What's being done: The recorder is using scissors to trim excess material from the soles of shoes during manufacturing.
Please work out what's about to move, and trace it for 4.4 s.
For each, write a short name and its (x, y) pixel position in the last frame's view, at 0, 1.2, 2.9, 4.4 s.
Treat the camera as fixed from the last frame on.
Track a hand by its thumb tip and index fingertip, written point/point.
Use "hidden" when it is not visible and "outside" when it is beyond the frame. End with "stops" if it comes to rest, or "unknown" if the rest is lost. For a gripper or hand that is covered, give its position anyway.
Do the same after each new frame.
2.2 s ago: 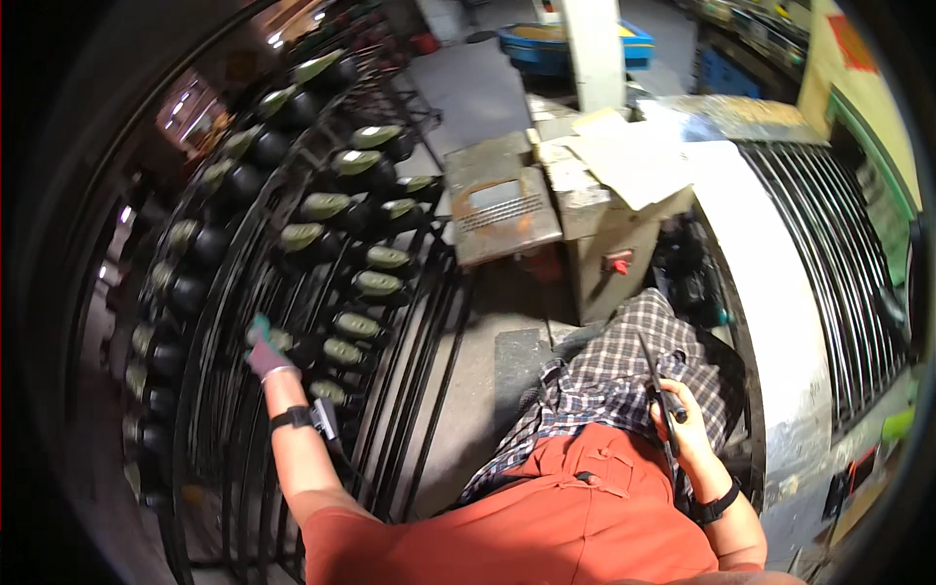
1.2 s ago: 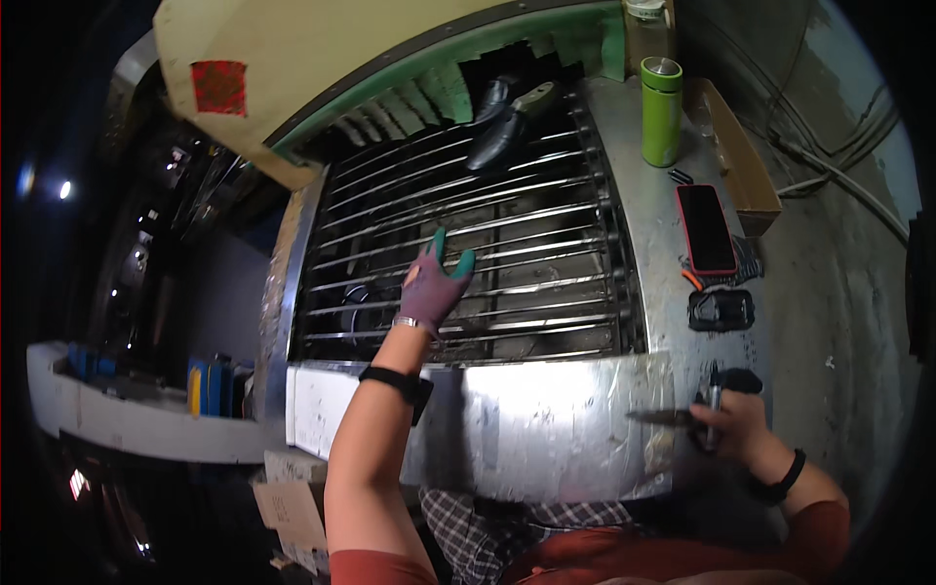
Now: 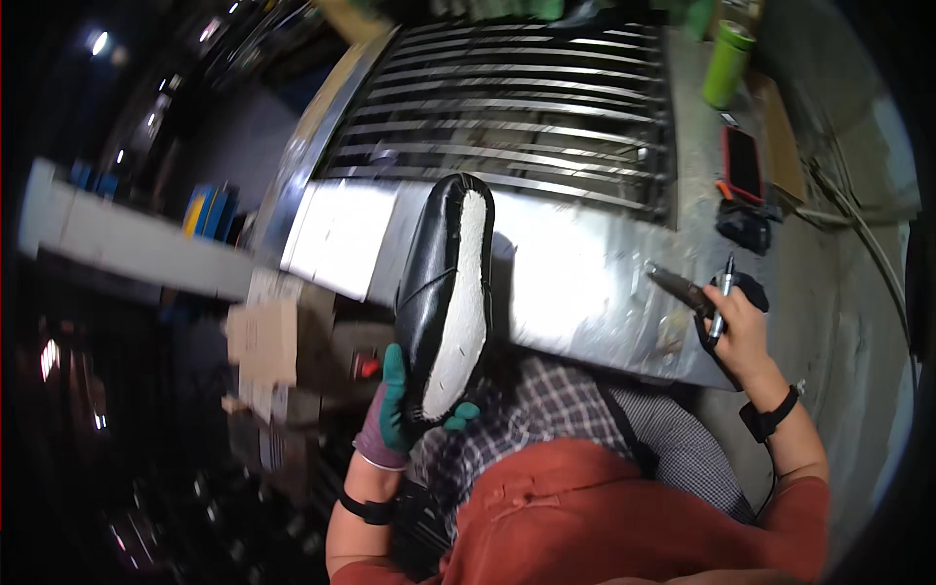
black-handled scissors: (693, 297) (468, 456) (490, 461) (458, 478)
silver marker pen: (722, 297) (503, 460) (508, 447) (477, 473)
black shoe on green last: (446, 300) (437, 441) (421, 454) (425, 497)
left hand: (386, 349)/(454, 344) (424, 465)/(469, 450) (411, 468)/(455, 452) (423, 487)/(432, 476)
right hand: (705, 325)/(705, 293) (486, 478)/(473, 456) (527, 459)/(488, 454) (477, 491)/(450, 474)

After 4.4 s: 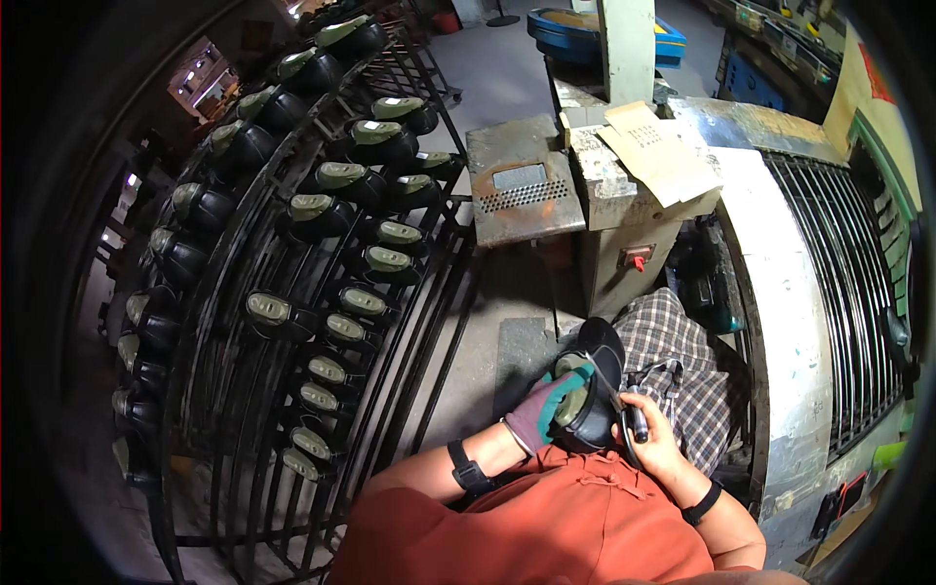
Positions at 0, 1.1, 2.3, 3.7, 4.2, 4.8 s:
black-handled scissors: (620, 407) (774, 439) (733, 549) (667, 424) (664, 425) (673, 437)
silver marker pen: (638, 423) (783, 454) hidden (684, 454) (682, 454) (698, 450)
black shoe on green last: (588, 383) (302, 262) stops
black shoe on green last: (895, 333) (895, 333) (893, 347) (652, 386) stops
left hand: (580, 372)/(592, 375) (420, 191)/(376, 167) (863, 351)/(877, 324) (609, 422)/(623, 428) stops
right hand: (610, 430)/(621, 397) (768, 459)/(789, 437) (715, 552)/(736, 545) (663, 457)/(661, 426) (657, 455)/(660, 426) (691, 474)/(691, 438)

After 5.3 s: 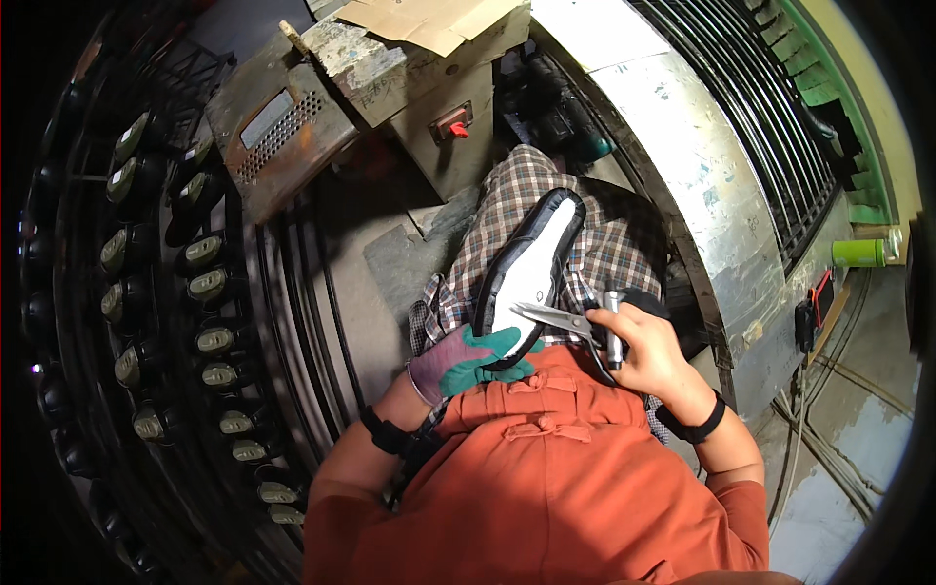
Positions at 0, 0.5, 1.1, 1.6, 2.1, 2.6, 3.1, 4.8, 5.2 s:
black-handled scissors: (576, 325) (561, 323) (559, 317) (609, 283) (531, 276) (613, 262) (614, 279) (747, 371) (755, 333)
silver marker pen: (613, 325) (597, 324) (593, 325) (628, 297) (567, 295) (634, 275) (632, 289) (750, 377) (761, 354)
black shoe on green last: (526, 278) (530, 277) (522, 271) (545, 292) (488, 295) (328, 385) hidden hidden hidden
black shoe on green last: (823, 129) (823, 129) (823, 129) (823, 129) (823, 129) (823, 129) (823, 129) (816, 148) (793, 210)
left hand: (499, 347)/(525, 326) (506, 349)/(527, 326) (488, 340)/(519, 325) (468, 286)/(455, 237) (465, 296)/(479, 283) (310, 380)/(308, 392) (328, 410)/(315, 415) (784, 157)/(786, 134) (762, 210)/(730, 212)
right hand: (607, 350)/(596, 317) (604, 349)/(576, 313) (582, 343)/(570, 312) (615, 294)/(609, 270) (540, 315)/(532, 277) (610, 282)/(611, 259) (607, 300)/(614, 266) (753, 366)/(741, 358) (748, 354)/(767, 339)

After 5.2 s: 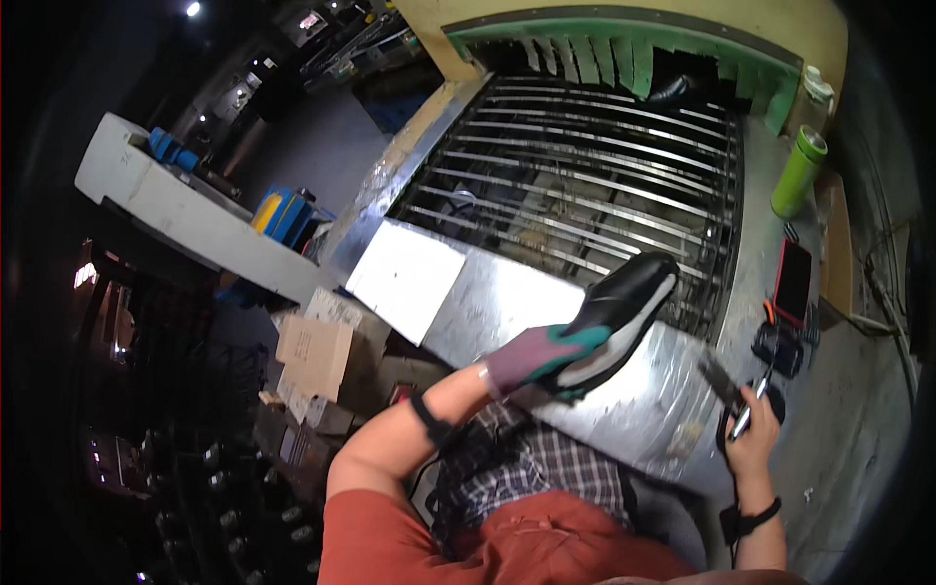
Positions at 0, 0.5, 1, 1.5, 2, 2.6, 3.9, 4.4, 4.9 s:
black-handled scissors: (730, 395) (583, 464) (488, 507) (486, 508) (510, 500) (507, 505) (462, 493) (554, 432) (564, 417)
silver marker pen: (749, 408) (613, 478) (518, 516) (516, 518) (536, 496) (532, 499) (478, 495) (562, 431) (582, 425)
black shoe on green last: (614, 322) (428, 501) (435, 500) (435, 498) (426, 500) (427, 502) (413, 529) outside outside
left hand: (602, 336)/(594, 347) (436, 498)/(474, 489) (471, 523)/(481, 497) (468, 520)/(482, 498) (438, 502)/(482, 497) (438, 501)/(480, 493) (434, 502)/(441, 490) (408, 579)/outside outside
right hand: (734, 418)/(746, 390) (595, 488)/(590, 458) (502, 533)/(492, 508) (498, 533)/(491, 510) (550, 509)/(516, 494) (543, 513)/(512, 497) (474, 509)/(456, 486) (547, 441)/(544, 418) (576, 435)/(556, 410)

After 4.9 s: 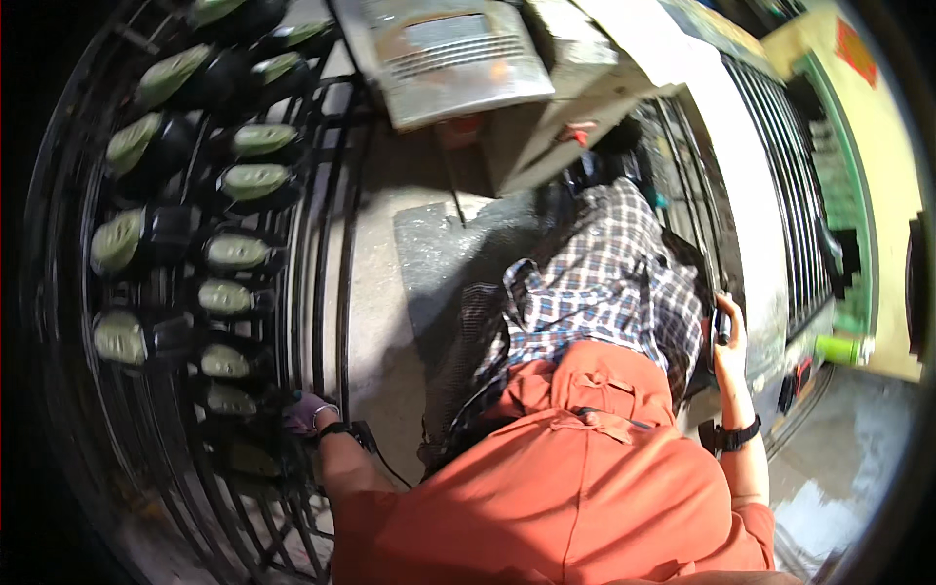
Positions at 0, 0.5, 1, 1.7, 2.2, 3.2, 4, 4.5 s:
black-handled scissors: (714, 304) (751, 357) (747, 375) (740, 412) (750, 384) (654, 323) (663, 328) (638, 332)
silver marker pen: (724, 322) (761, 368) (750, 391) (738, 414) (752, 401) (679, 349) (685, 343) (664, 343)
black shoe on green last: (832, 256) (832, 256) (832, 256) (828, 249) (800, 261) (640, 281) (627, 279) (615, 273)
left hand: (295, 391)/(279, 408) (607, 214)/(607, 182) (787, 245)/(795, 211) (800, 244)/(813, 222) (759, 244)/(749, 240) (592, 276)/(621, 295) (582, 273)/(612, 292) (570, 268)/(605, 283)
right hand: (703, 323)/(714, 294) (748, 371)/(764, 354) (738, 391)/(755, 381) (726, 412)/(743, 401) (742, 397)/(757, 388) (664, 358)/(650, 325) (662, 355)/(673, 321) (658, 364)/(655, 330)

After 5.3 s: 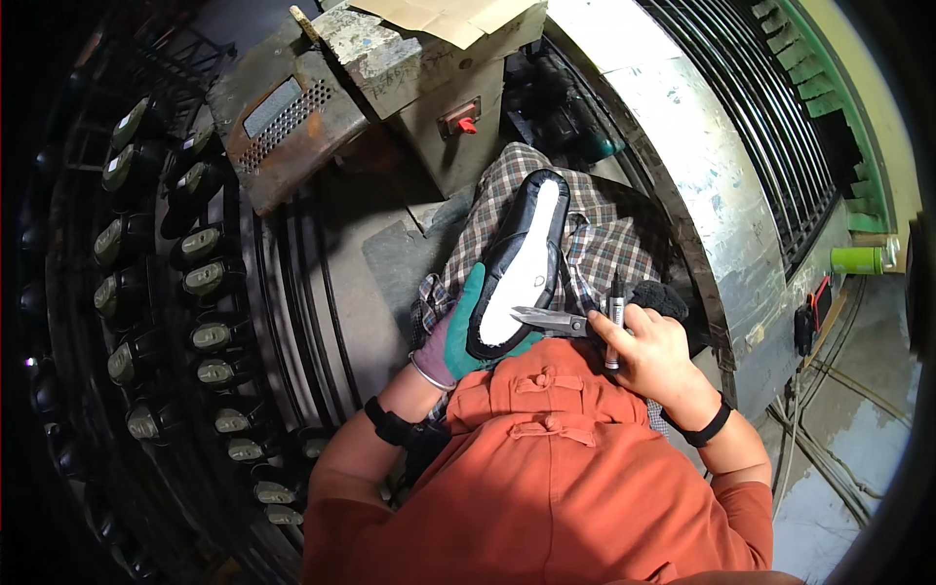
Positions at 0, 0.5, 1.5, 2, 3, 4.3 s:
black-handled scissors: (573, 325) (617, 280) (614, 261) (621, 242) (660, 237) (737, 290)
silver marker pen: (614, 322) (631, 280) (628, 260) (639, 246) (679, 262) (745, 315)
black shoe on green last: (519, 265) (524, 266) (336, 335) (318, 394) (299, 384) hidden
left hand: (477, 265)/(532, 273) (483, 291)/(508, 283) (324, 331)/(314, 335) (300, 393)/(292, 401) (362, 373)/(340, 368) (529, 206)/(514, 173)
right hand: (616, 349)/(595, 316) (606, 282)/(612, 250) (608, 274)/(604, 240) (623, 267)/(618, 231) (678, 262)/(676, 229) (726, 316)/(746, 301)

